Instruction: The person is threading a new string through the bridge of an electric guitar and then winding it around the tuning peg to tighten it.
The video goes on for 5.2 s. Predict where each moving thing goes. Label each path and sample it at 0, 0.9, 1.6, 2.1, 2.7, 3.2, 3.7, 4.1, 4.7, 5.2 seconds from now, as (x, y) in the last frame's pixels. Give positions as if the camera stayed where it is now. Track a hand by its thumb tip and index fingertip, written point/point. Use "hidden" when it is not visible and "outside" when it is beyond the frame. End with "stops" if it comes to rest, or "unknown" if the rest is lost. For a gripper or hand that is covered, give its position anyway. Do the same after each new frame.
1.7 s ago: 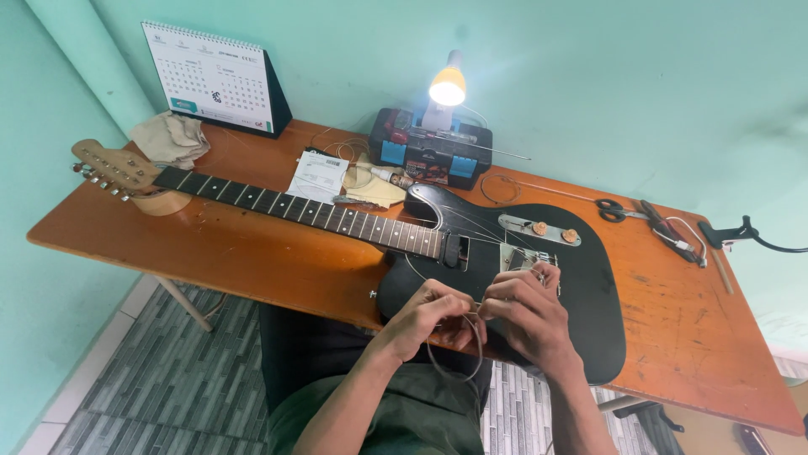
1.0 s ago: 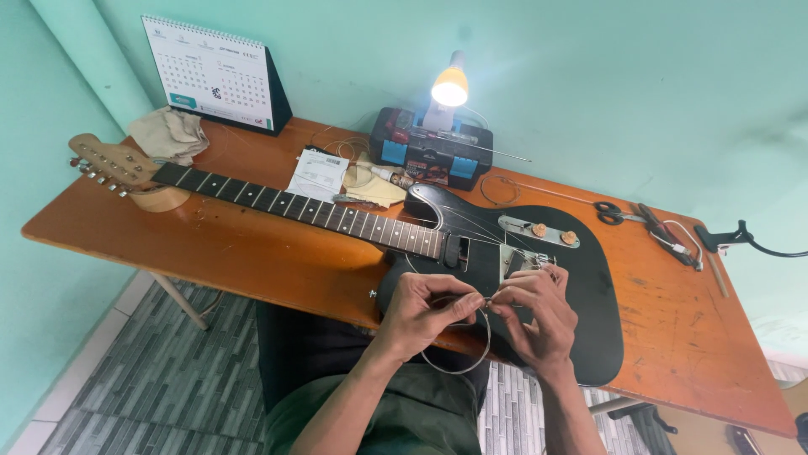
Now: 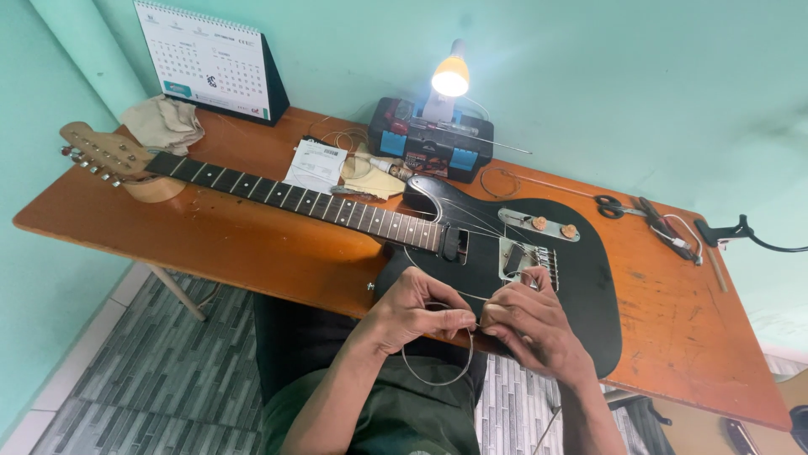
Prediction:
coiled metal guitar string: (437, 346) (447, 332) (452, 304) (449, 298) (452, 320) (449, 330) (454, 320) (455, 318) (455, 325) (456, 325)
left hand: (475, 320)/(474, 324) (482, 307)/(485, 307) (481, 308)/(480, 299) (432, 282)/(462, 273) (473, 317)/(477, 314) (481, 325)/(481, 320) (479, 310)/(483, 315) (479, 305)/(481, 313) (477, 317)/(466, 322) (479, 315)/(477, 319)
right hand: (491, 326)/(488, 326) (492, 312)/(491, 312) (489, 308)/(488, 307) (499, 314)/(490, 324) (491, 303)/(483, 313) (497, 310)/(489, 320) (503, 295)/(494, 314) (505, 293)/(488, 311) (503, 297)/(489, 315) (490, 306)/(492, 318)

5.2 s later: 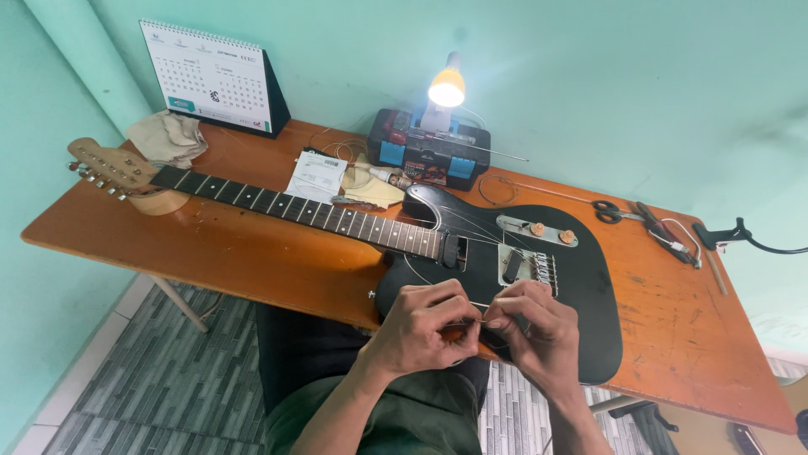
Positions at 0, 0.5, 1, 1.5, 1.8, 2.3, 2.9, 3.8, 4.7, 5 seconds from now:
coiled metal guitar string: (453, 330) (447, 357) (449, 353) (443, 344) (441, 347) (445, 363) (445, 358) (441, 357) (452, 359) (444, 359)
left hand: (476, 319)/(474, 323) (476, 321)/(469, 328) (475, 314)/(464, 327) (469, 322)/(480, 315) (470, 322)/(474, 324) (472, 319)/(464, 331) (472, 321)/(474, 334) (475, 323)/(478, 339) (475, 311)/(463, 330) (471, 316)/(457, 334)
right hand: (486, 311)/(489, 322) (490, 306)/(487, 322) (502, 301)/(485, 313) (488, 305)/(488, 320) (483, 308)/(486, 319) (488, 303)/(484, 320) (488, 316)/(487, 318) (506, 300)/(488, 317) (529, 309)/(491, 305) (504, 306)/(488, 309)

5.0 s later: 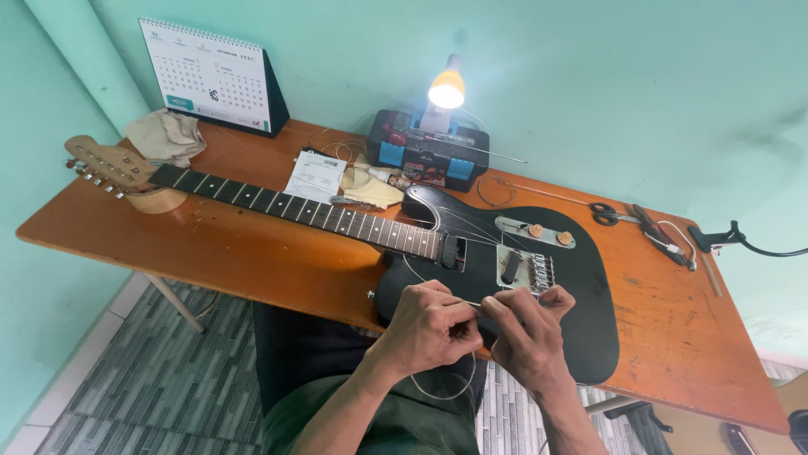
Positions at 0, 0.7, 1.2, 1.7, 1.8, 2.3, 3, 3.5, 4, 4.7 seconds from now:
coiled metal guitar string: (444, 359) (443, 321) (451, 319) (458, 313) (461, 311) (459, 309) (461, 308) (464, 309) (459, 302) (450, 313)
left hand: (471, 317)/(457, 334) (471, 303)/(475, 297) (478, 300)/(477, 295) (483, 301)/(480, 295) (483, 301)/(480, 297) (484, 296)/(480, 286) (486, 297)/(483, 287) (489, 300)/(487, 290) (476, 296)/(478, 281) (458, 279)/(468, 286)
right hand: (504, 307)/(488, 310) (486, 310)/(480, 304) (494, 297)/(487, 305) (492, 301)/(487, 304) (490, 303)/(487, 304) (489, 299)/(486, 297) (492, 297)/(487, 300) (495, 296)/(489, 298) (546, 317)/(553, 270) (493, 296)/(493, 287)

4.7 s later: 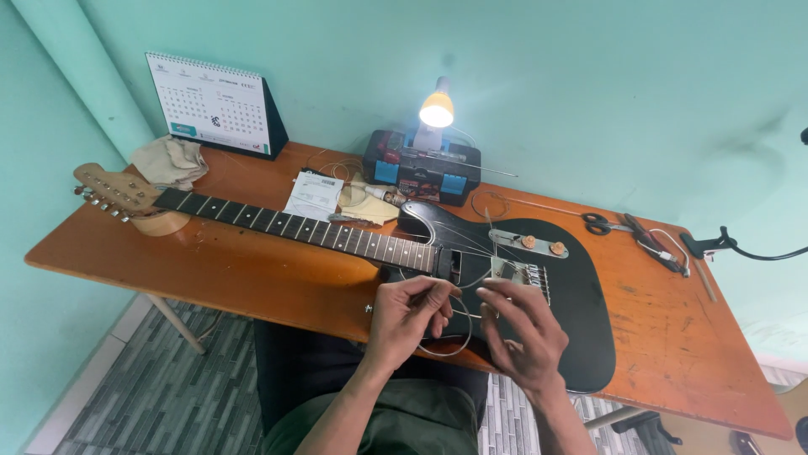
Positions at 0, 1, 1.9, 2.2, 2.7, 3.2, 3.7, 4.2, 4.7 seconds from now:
coiled metal guitar string: (444, 324) (449, 331) (454, 336) (445, 326) (445, 326) (454, 318) (451, 317) (450, 323) (460, 347)
left hand: (451, 290)/(462, 296) (462, 298)/(462, 309) (469, 303)/(465, 298) (469, 304)/(468, 303) (469, 304)/(471, 302) (473, 308)/(472, 308) (467, 304)/(469, 297) (458, 296)/(466, 293) (471, 310)/(480, 308)
right hand: (486, 305)/(485, 296) (478, 301)/(471, 298) (474, 313)/(470, 298) (480, 308)/(472, 298) (477, 305)/(473, 298) (482, 312)/(476, 301) (475, 307)/(474, 284) (464, 320)/(483, 270) (489, 312)/(486, 290)

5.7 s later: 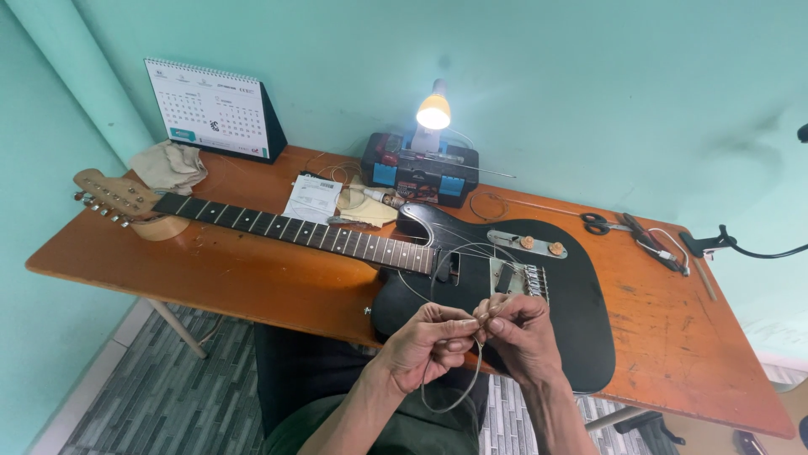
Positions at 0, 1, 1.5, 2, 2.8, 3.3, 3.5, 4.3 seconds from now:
coiled metal guitar string: (452, 372) (456, 351) (454, 313) (453, 316) (455, 313) (452, 326) (451, 316) (461, 311)
left hand: (473, 328)/(483, 325) (469, 310)/(484, 308) (460, 302)/(471, 285) (472, 306)/(466, 306) (471, 314)/(471, 302) (456, 303)/(464, 305) (456, 296)/(459, 287) (447, 290)/(461, 294)
right hand: (489, 325)/(494, 321) (505, 320)/(507, 301) (521, 303)/(518, 289) (540, 306)/(540, 288) (535, 296)/(532, 292) (493, 304)/(485, 293) (480, 309)/(470, 311) (474, 311)/(488, 261)

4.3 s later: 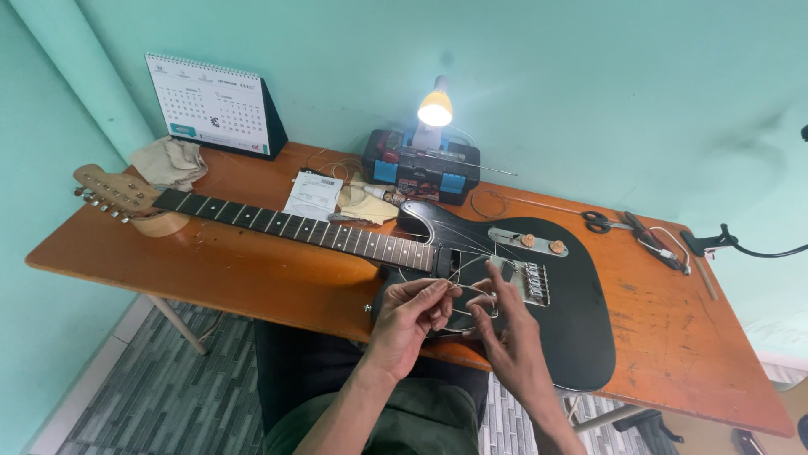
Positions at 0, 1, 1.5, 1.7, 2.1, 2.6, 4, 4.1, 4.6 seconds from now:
coiled metal guitar string: (461, 310) (464, 314) (459, 317) (462, 318) (464, 311) (468, 302) (485, 324) (482, 325) (493, 324)
left hand: (447, 289)/(461, 293) (455, 299)/(468, 303) (462, 309)/(468, 313) (464, 310)/(473, 307) (446, 293)/(459, 298) (438, 284)/(451, 288) (460, 297)/(456, 276) (459, 293)/(454, 276) (477, 308)/(473, 297)
right hand: (474, 310)/(488, 261) (494, 304)/(485, 311) (476, 313)/(459, 310) (484, 310)/(474, 295) (485, 334)/(464, 312) (536, 314)/(532, 322) (573, 329)/(558, 320) (538, 350)/(518, 319) (497, 317)/(500, 320)

